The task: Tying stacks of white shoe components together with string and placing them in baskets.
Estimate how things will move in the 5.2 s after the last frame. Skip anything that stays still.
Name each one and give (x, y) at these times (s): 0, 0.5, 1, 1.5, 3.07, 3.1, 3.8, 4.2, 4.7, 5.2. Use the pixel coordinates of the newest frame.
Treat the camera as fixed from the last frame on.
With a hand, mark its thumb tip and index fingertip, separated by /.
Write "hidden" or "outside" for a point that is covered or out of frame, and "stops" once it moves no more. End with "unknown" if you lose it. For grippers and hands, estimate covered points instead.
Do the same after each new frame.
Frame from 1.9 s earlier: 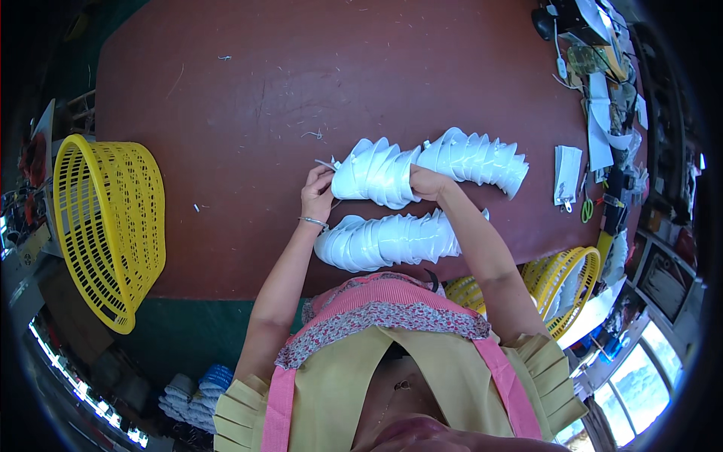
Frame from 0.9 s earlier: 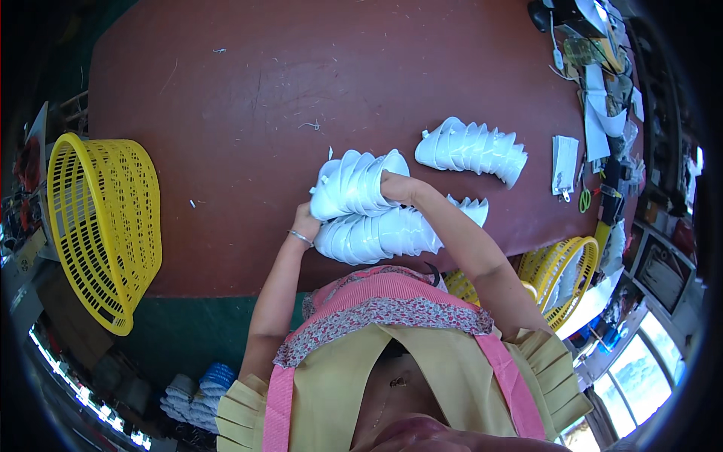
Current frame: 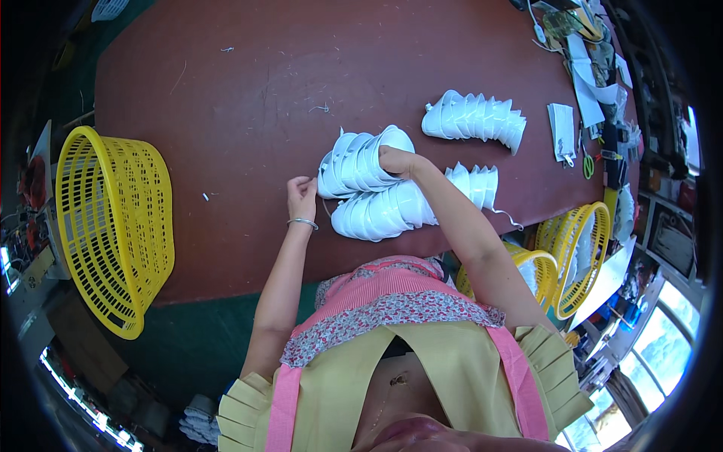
stack of white shoe components: (361, 164) (375, 154) (373, 157) (366, 161) stops
stack of white shoe components: (474, 120) (474, 120) (474, 120) (474, 120) (467, 121) (467, 120) (453, 125) (448, 125) (454, 146) (451, 153)
white string: (323, 203) (377, 150) (430, 143) (463, 140) (414, 129) (412, 128) (396, 122) (398, 119) (417, 142) (425, 144)
left hand: (317, 176)/(315, 173) (374, 148)/(373, 131) (420, 149)/(419, 119) (404, 173)/(392, 136) (413, 136)/(415, 137) (413, 136)/(415, 138) (398, 133)/(400, 133) (402, 129)/(404, 129) (433, 156)/(434, 147) (435, 163)/(439, 154)
right hand: (370, 167)/(362, 161) (373, 157)/(371, 150) (438, 139)/(450, 123) (487, 130)/(499, 122) (493, 128)/(494, 127) (492, 128)/(495, 128) (536, 134)/(541, 133) (453, 133)/(445, 130) (465, 158)/(450, 142) (463, 157)/(448, 149)

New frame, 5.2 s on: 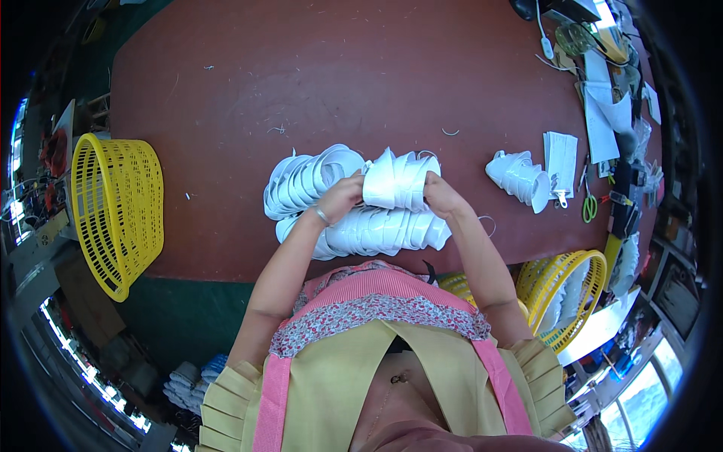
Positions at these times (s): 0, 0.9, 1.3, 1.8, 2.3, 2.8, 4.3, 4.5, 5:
stack of white shoe components: (307, 183) (306, 182) (320, 180) (317, 176) (317, 176) (317, 176) (317, 176) (317, 177) (340, 174)
stack of white shoe components: (399, 181) (371, 172) (379, 173) hidden hidden hidden hidden hidden hidden
short stack of white shoe components: (519, 179) (519, 179) (519, 179) (518, 175) (479, 172) (459, 175) (439, 171) (425, 172) (421, 167)
white string: (364, 172) (480, 224) (457, 162) (465, 166) (441, 167) (405, 146) (397, 167) (402, 168) (413, 171)
left hand: (370, 193)/(380, 182) (368, 165)/(361, 146) (367, 159)/(375, 141) (458, 172)/(460, 166) (440, 172)/(439, 169) (417, 161)/(416, 158) (396, 165)/(399, 163) (393, 165)/(393, 153) (422, 161)/(415, 139)
right hand: (407, 187)/(396, 175) (357, 182)/(356, 184) (492, 159)/(503, 155) (518, 185)/(524, 178) (468, 182)/(474, 171) (450, 193)/(457, 178) (424, 192)/(428, 176) (403, 190)/(409, 178) (394, 192)/(393, 175)

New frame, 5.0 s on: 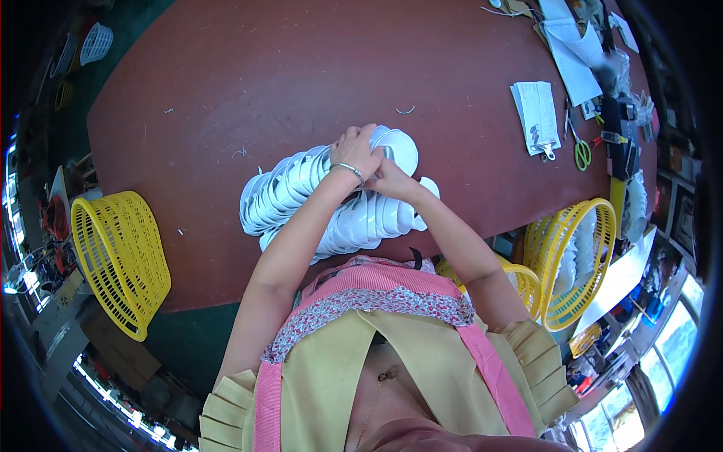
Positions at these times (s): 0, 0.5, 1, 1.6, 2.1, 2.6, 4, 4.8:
stack of white shoe components: (311, 179) (311, 172) (327, 168) (403, 182) (403, 182) (367, 160) (322, 154) (322, 154)
white string: (376, 159) (388, 159) (472, 161) (432, 138) (483, 186) (482, 183) (448, 164) (435, 160)
left hand: (382, 148)/(372, 126) (378, 153)/(389, 131) (420, 157)/(430, 133) (520, 123)/(515, 126) (394, 172)/(396, 167) (399, 167)/(401, 168) (394, 196)/(391, 193) (368, 157)/(363, 155)
right hand: (361, 186)/(359, 169) (393, 157)/(386, 148) (506, 155)/(509, 147) (430, 225)/(429, 224) (515, 176)/(510, 180) (406, 211)/(406, 202) (473, 147)/(474, 146) (378, 191)/(391, 168)

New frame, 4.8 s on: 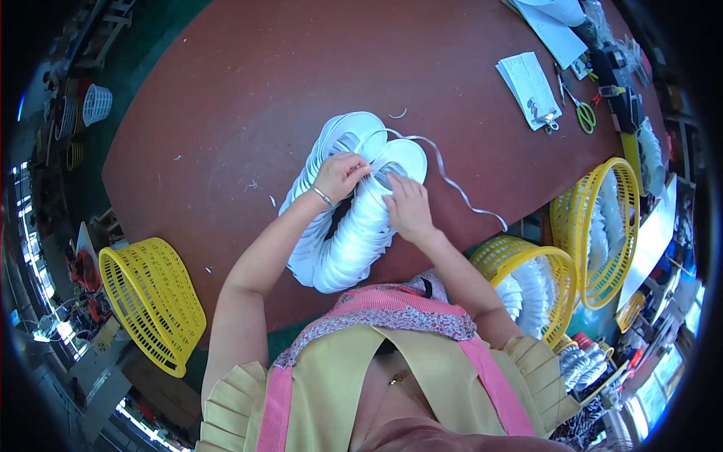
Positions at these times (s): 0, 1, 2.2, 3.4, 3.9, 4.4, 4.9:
stack of white shoe components: (320, 169) (320, 169) (319, 216) (355, 230) stops
long stack of white shoe components: (364, 224) (367, 229) (369, 232) (401, 236) stops
white string: (435, 156) (440, 150) (430, 171) (473, 185) (466, 185) (459, 180) (407, 178)
left hand: (369, 167)/(364, 166) (364, 184)/(358, 184) (339, 124)/(330, 143) (400, 170)/(389, 174) (380, 147)/(381, 165) (381, 189)/(388, 161) (392, 182)/(391, 175)
right hand: (387, 198)/(394, 173) (378, 170)/(380, 167) (331, 217)/(321, 213) (427, 178)/(419, 160) (393, 175)/(392, 175) (393, 183)/(392, 185) (398, 185)/(400, 185)

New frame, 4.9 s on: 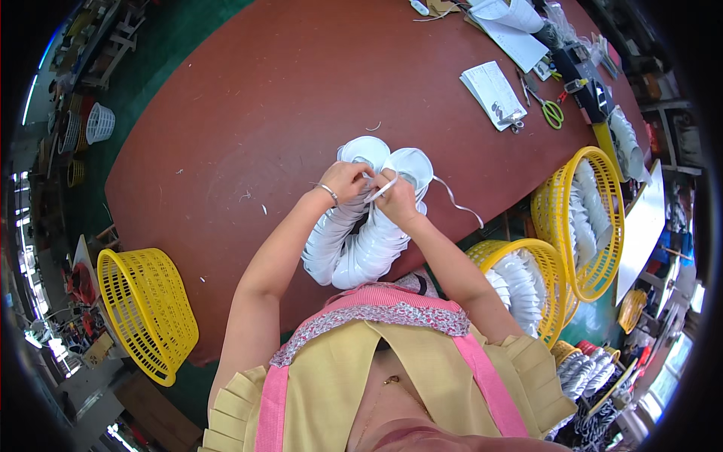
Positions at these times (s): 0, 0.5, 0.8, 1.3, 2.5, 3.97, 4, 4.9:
stack of white shoe components: (334, 224) (334, 224) (334, 224) (325, 215) (323, 180) (317, 191) (315, 192) (92, 316)
long stack of white shoe components: (378, 234) (378, 234) (378, 234) (372, 235) (342, 224) (340, 247) (339, 247) (130, 359)
white string: (386, 186) (403, 199) (408, 216) (428, 221) (383, 245) (421, 245) (421, 245) hidden
green-handled scissors: (548, 108) (548, 108) (548, 108) (548, 108) (406, 225) (456, 171) stops
left hand: (369, 185)/(368, 179) (371, 180)/(371, 178) (364, 179)/(368, 172) (287, 251)/(309, 246) (358, 230)/(362, 234) (263, 251)/(240, 252) (247, 263)/(222, 263) (135, 358)/(147, 327)
right hand: (374, 187)/(376, 186) (382, 182)/(383, 179) (394, 211)/(396, 209) (542, 133)/(545, 128) (403, 228)/(413, 252) (377, 211)/(360, 207) (375, 210)/(359, 207) (119, 333)/(111, 329)

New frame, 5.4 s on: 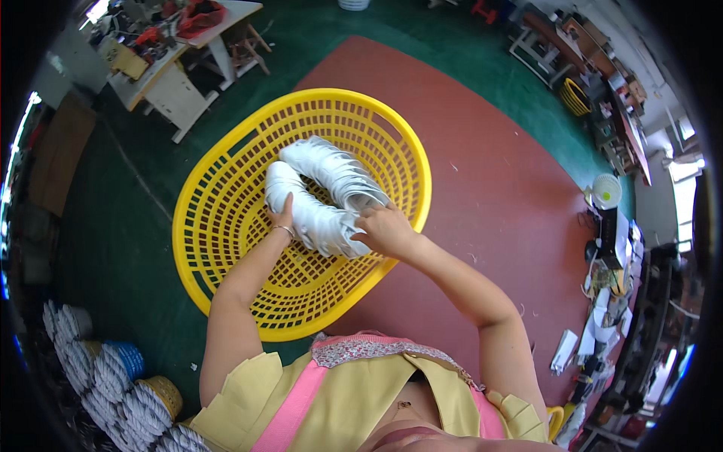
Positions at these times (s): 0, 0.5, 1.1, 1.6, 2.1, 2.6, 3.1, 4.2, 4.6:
stack of white shoe components: (337, 172) (334, 166) (398, 228) (398, 228) hidden hidden hidden hidden hidden
long stack of white shoe components: (316, 217) (310, 203) hidden hidden hidden hidden hidden hidden hidden
left hand: (294, 189)/(278, 202) (293, 180)/(278, 199) (398, 142)/(383, 112) (495, 318)/(504, 297) (460, 399)/(468, 391) (447, 387)/(457, 380) (450, 382)/(457, 378) (524, 424)/(526, 426) (536, 415)/(544, 403)
right hand: (368, 237)/(363, 218) (403, 207)/(422, 187) outside (503, 414)/(499, 408) (478, 435)/(476, 433) (478, 420)/(477, 418) (455, 447)/(459, 451) outside outside

